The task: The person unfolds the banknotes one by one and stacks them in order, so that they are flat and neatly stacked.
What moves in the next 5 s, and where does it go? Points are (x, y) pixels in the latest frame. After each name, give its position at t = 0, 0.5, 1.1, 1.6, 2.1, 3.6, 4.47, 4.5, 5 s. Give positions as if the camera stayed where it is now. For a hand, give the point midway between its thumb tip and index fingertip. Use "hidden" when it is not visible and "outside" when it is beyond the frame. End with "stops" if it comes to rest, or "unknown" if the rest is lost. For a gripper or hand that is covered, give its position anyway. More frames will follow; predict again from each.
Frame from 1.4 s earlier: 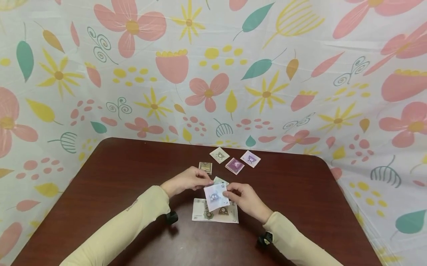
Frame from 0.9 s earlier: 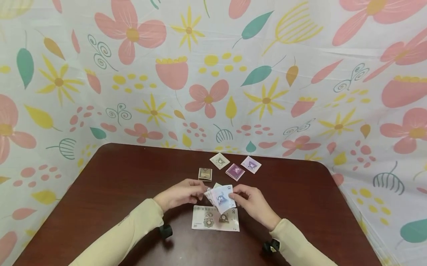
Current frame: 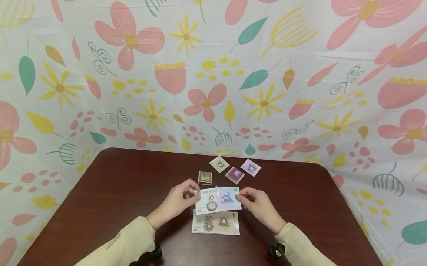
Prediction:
blue 10 banknote: (218, 199) (218, 200) (217, 208) (215, 219) stops
left hand: (207, 194) (204, 194) (204, 206) (204, 217) (204, 217) stops
right hand: (243, 198) (244, 198) (243, 206) (241, 219) (240, 221) (258, 187) (264, 168) stops

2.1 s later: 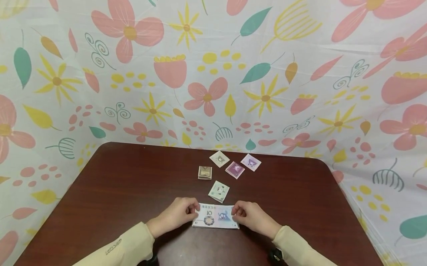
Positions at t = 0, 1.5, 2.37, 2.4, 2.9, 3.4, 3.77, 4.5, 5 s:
light purple 5 banknote: (251, 162) (251, 162) (250, 162) (250, 162) (250, 163) (256, 166) (256, 166) (237, 185) (225, 189)
left hand: (205, 213) (206, 216) (206, 216) (206, 216) (206, 216) (206, 216) (205, 216) (205, 214) (216, 201)
right hand: (240, 216) (258, 182) (264, 164) (264, 164) (265, 164) (272, 165) (272, 167) (254, 187) (243, 193)

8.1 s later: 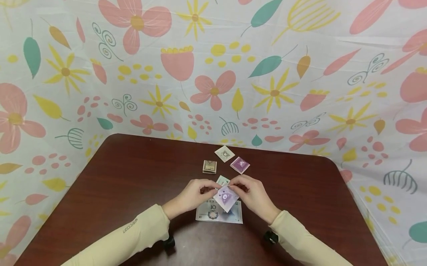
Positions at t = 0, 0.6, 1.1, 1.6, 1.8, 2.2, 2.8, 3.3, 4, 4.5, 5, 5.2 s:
light purple 5 banknote: (225, 197) (224, 194) (224, 191) (221, 191) (220, 195) (218, 209) stops
left hand: (226, 190) (219, 190) (213, 192) (209, 186) (209, 191) (208, 206) (210, 207) stops
right hand: (236, 187) (245, 182) (249, 182) (248, 190) (246, 196) (243, 208) (243, 210) (242, 210) (237, 184) (237, 186) (239, 180) (241, 179)

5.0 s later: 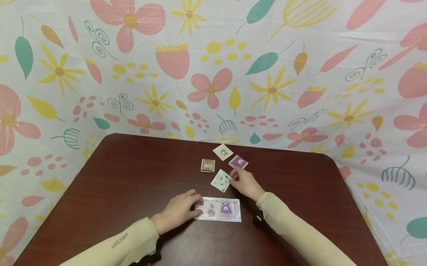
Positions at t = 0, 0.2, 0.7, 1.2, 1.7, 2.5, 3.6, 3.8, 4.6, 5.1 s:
pale green 2 banknote: (222, 180) (224, 178) (237, 183) (238, 186) (236, 190) (227, 198) (221, 187) (221, 186) (223, 186) (222, 190)
left hand: (208, 209) (209, 209) (209, 209) (209, 209) (209, 203) (222, 199) (219, 193) (218, 192) (220, 191) (215, 180)
right hand: (238, 179) (239, 177) (248, 177) (249, 179) (244, 182) (230, 189) (236, 181) stops

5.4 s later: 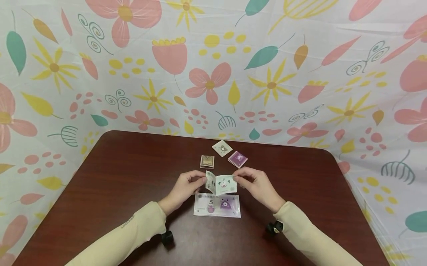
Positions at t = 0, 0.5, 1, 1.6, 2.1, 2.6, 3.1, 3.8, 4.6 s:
pale green 2 banknote: (220, 183) (220, 183) (217, 195) (217, 203) stops
left hand: (214, 178) (207, 180) (206, 190) (207, 201) stops
right hand: (240, 178) (248, 177) (243, 192) (240, 200) (240, 203) (241, 203) (239, 166) (229, 143) (234, 147)

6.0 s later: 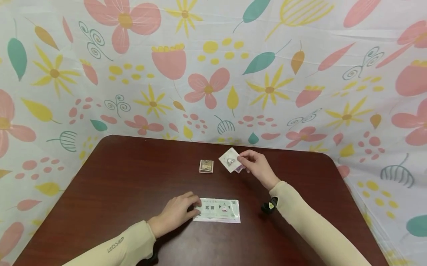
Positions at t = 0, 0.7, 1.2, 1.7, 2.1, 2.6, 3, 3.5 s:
cream banknote: (231, 160) (237, 181) (232, 191) (222, 204) (221, 204) (219, 195) (221, 192) (221, 191)
left hand: (207, 210) (206, 209) (207, 204) (223, 197) (221, 194) (212, 188) (211, 190) (208, 196)
right hand: (245, 158) (251, 178) (246, 189) (235, 198) (234, 198) (241, 195) (244, 192) (247, 188)

